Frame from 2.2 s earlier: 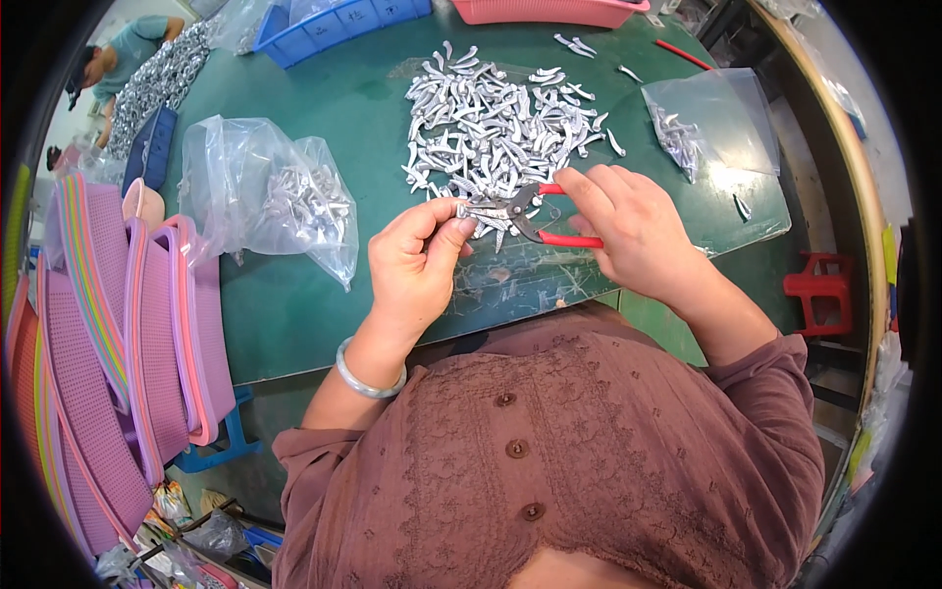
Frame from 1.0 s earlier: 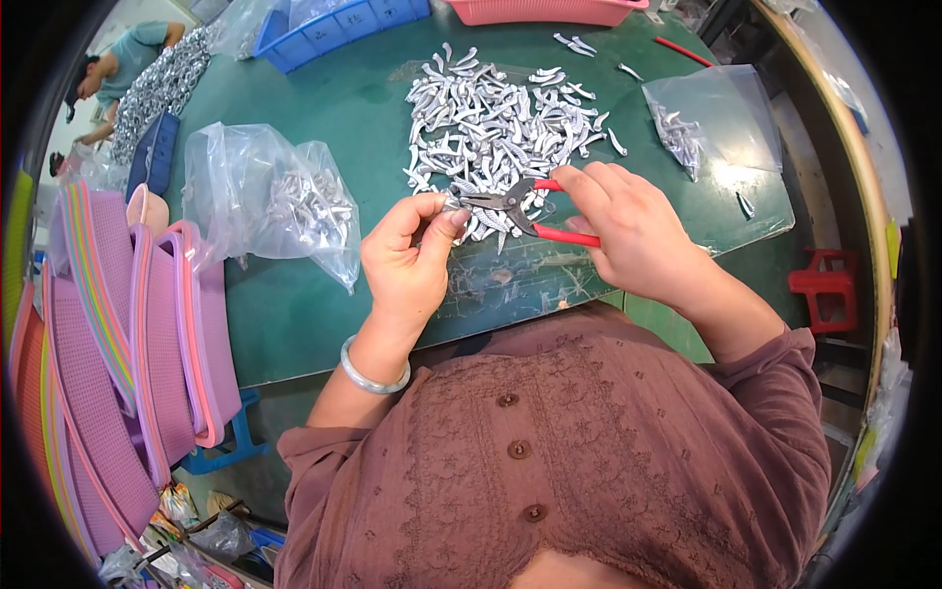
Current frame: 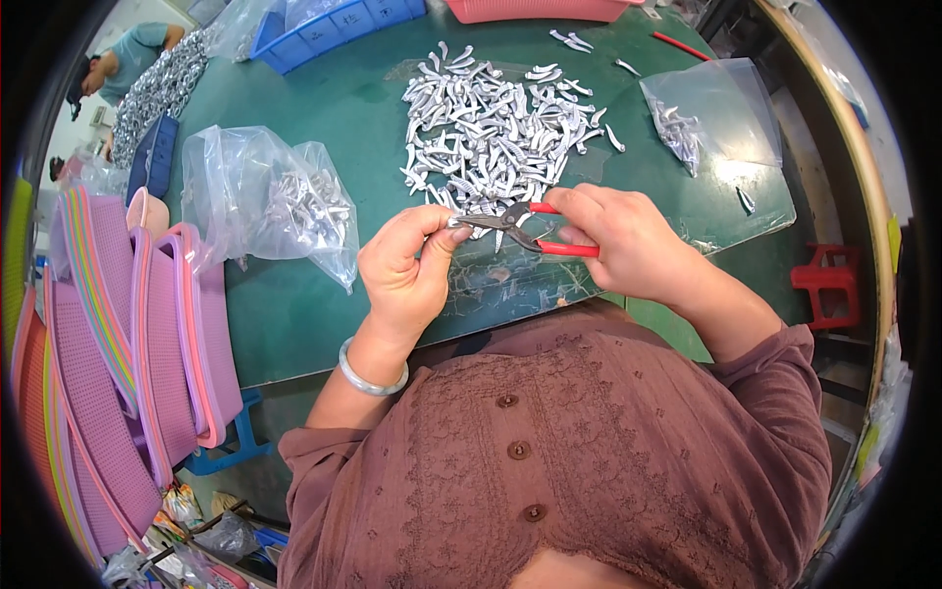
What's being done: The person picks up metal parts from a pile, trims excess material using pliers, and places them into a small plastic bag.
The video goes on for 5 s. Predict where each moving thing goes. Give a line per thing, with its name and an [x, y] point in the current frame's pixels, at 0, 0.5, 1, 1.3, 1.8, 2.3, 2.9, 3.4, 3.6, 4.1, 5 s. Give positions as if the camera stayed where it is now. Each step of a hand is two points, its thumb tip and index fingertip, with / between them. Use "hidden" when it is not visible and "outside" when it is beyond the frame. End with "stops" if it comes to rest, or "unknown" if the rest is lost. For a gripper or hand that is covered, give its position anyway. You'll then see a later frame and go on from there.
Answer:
red-handled pliers: [518, 225] [522, 221] [518, 227] [519, 229] [518, 231] [529, 201] [484, 256] [352, 410] [337, 436] [312, 474] [415, 268]
curved silver metal part: [453, 221] [451, 214] [450, 216] [453, 217] [455, 216] [453, 214] [413, 260] [313, 440] [306, 472] [295, 500] [300, 440]
left hand: [459, 226]/[455, 220] [446, 218]/[442, 211] [448, 225]/[444, 214] [443, 220]/[442, 213] [449, 225]/[446, 214] [443, 217]/[439, 211] [404, 266]/[399, 258] [309, 437]/[302, 442] [304, 471]/[298, 477] [291, 496]/[285, 502] [307, 437]/[298, 430]
right hand: [582, 241]/[553, 207] [581, 243]/[559, 198] [577, 246]/[562, 202] [579, 247]/[564, 204] [579, 249]/[564, 220] [583, 230]/[569, 202] [555, 264]/[525, 221] [399, 384]/[366, 376] [371, 410]/[351, 405] [335, 454]/[307, 452] [470, 313]/[451, 249]

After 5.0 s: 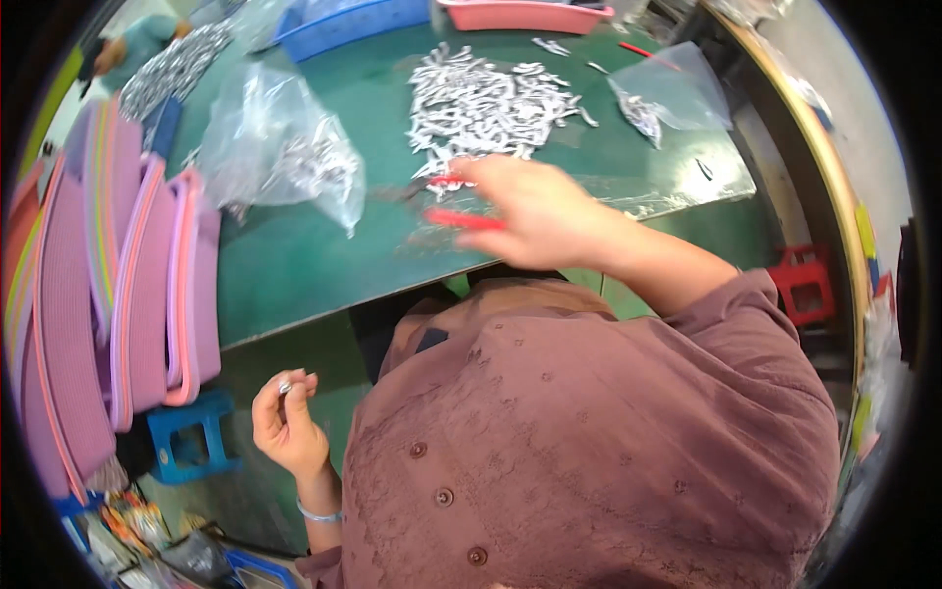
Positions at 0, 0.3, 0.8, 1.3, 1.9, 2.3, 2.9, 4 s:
red-handled pliers: [427, 197] [646, 163] stops
curved silver metal part: [284, 387] [433, 212] [491, 164] [475, 130] [475, 130] [472, 133] [471, 135] [475, 143]
left hand: [292, 385]/[284, 375] [430, 227]/[436, 211] [492, 168]/[498, 154] [473, 134]/[483, 122] [465, 131]/[474, 119] [456, 135]/[468, 124] [451, 138]/[459, 128] [453, 144]/[460, 132]
right hand: [477, 237]/[463, 176] [657, 192]/[667, 151] [640, 179]/[641, 148] [494, 142]/[484, 151] [489, 137]/[483, 150] [487, 141]/[483, 152] [495, 136]/[483, 141] [503, 136]/[485, 139]

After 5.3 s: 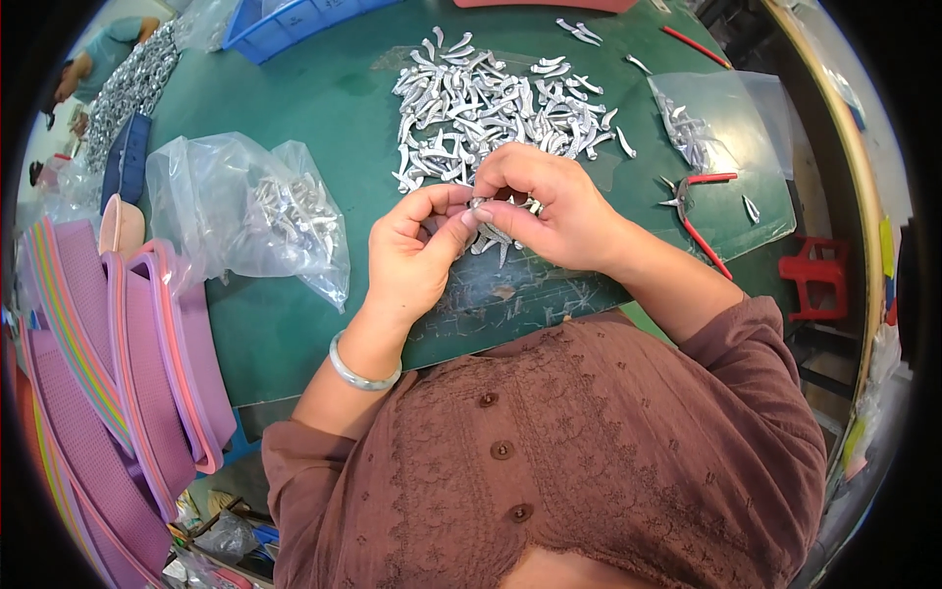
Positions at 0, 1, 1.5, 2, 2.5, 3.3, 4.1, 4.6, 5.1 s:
left hand: [473, 217]/[473, 195] [454, 213]/[480, 190] [453, 206]/[474, 201] [452, 203]/[470, 211] [449, 203]/[469, 206] [446, 199]/[464, 206] [439, 198]/[460, 180] [437, 198]/[457, 180] unknown

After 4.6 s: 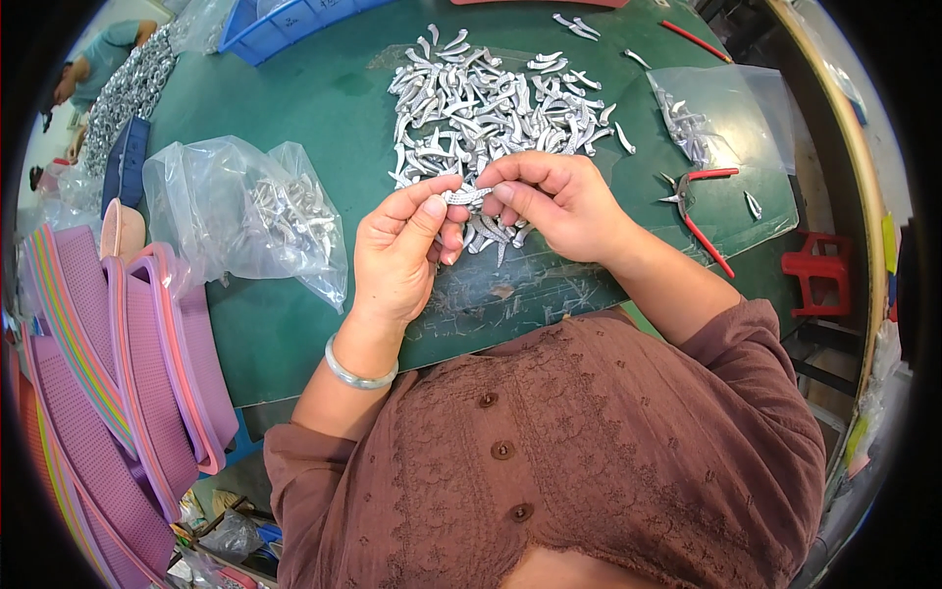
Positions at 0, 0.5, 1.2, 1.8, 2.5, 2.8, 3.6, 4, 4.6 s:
curved silver metal part: [467, 196] [466, 196] [466, 196] [598, 27] hidden hidden hidden hidden hidden
curved silver metal part: hidden hidden hidden hidden hidden [514, 133] [455, 188] [455, 183] [461, 189]

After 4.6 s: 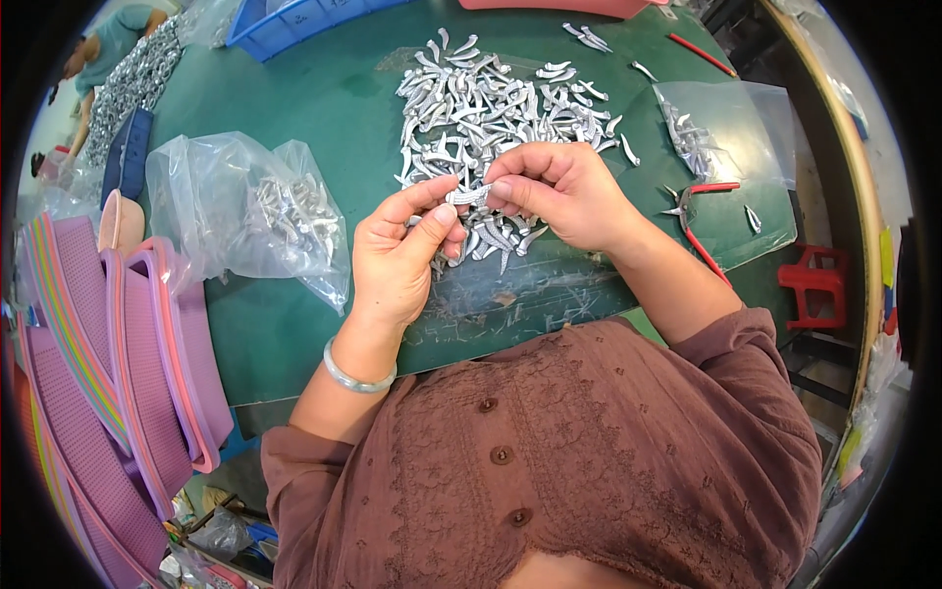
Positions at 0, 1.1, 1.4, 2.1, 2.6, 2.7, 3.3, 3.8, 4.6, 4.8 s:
curved silver metal part: [468, 196] [468, 197] [469, 196] [409, 210] hidden hidden hidden hidden hidden hidden
left hand: [446, 209]/[451, 179] [443, 204]/[448, 181] [444, 205]/[449, 182] [384, 186]/[410, 176] [466, 218]/[469, 209] [473, 226]/[476, 218] [475, 230]/[471, 230] [472, 220]/[472, 214] [440, 201]/[460, 196] [438, 201]/[458, 198]
right hand: [501, 183]/[488, 183] [506, 181]/[488, 185] [505, 184]/[486, 185] [495, 215]/[491, 194] [483, 194]/[479, 193] [480, 192]/[478, 196] [487, 217]/[470, 209] [491, 209]/[480, 198] [494, 200]/[472, 157] [494, 201]/[472, 157]

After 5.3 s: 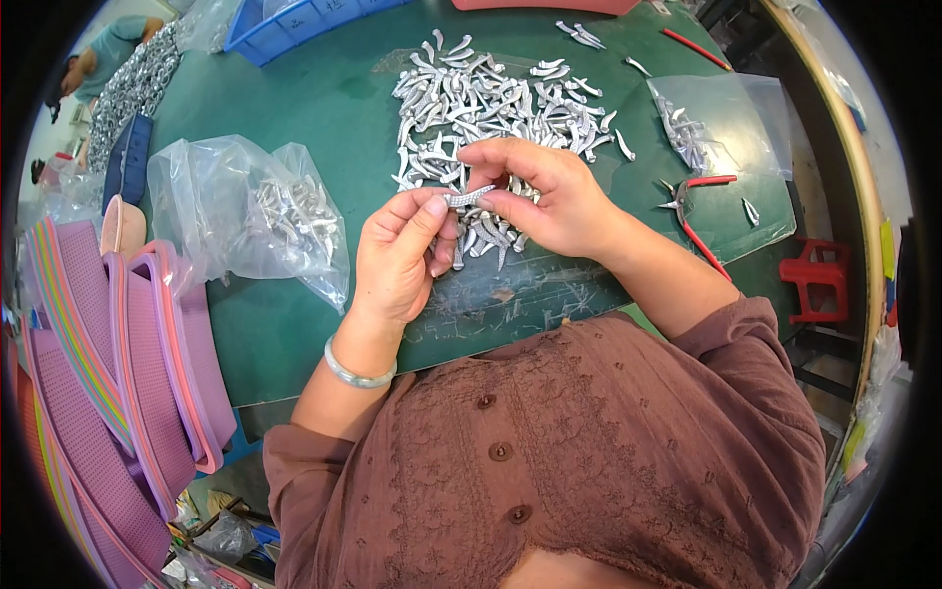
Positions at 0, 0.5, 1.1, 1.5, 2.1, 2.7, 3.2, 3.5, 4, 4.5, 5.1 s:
curved silver metal part: [469, 196] [433, 186] [442, 191] [443, 192] [405, 208] hidden hidden hidden hidden hidden hidden
curved silver metal part: hidden hidden hidden hidden hidden [478, 204] [476, 205] [463, 192] stops
left hand: [432, 199]/[449, 196] [400, 187]/[423, 190] [407, 190]/[428, 195] [408, 190]/[430, 195] [378, 185]/[399, 178] [449, 207]/[461, 206] [450, 205]/[457, 210] [435, 199]/[445, 195] [437, 200]/[448, 182] [433, 199]/[444, 182] [430, 196]/[440, 184]
right hand: [488, 197]/[465, 153] [503, 228]/[502, 212] [505, 232]/[500, 216] [509, 235]/[499, 223] [511, 233]/[510, 227] [494, 200]/[491, 197] [488, 192]/[478, 193] [491, 195]/[478, 183] [493, 194]/[484, 167] [495, 192]/[482, 161] [497, 191]/[477, 155]

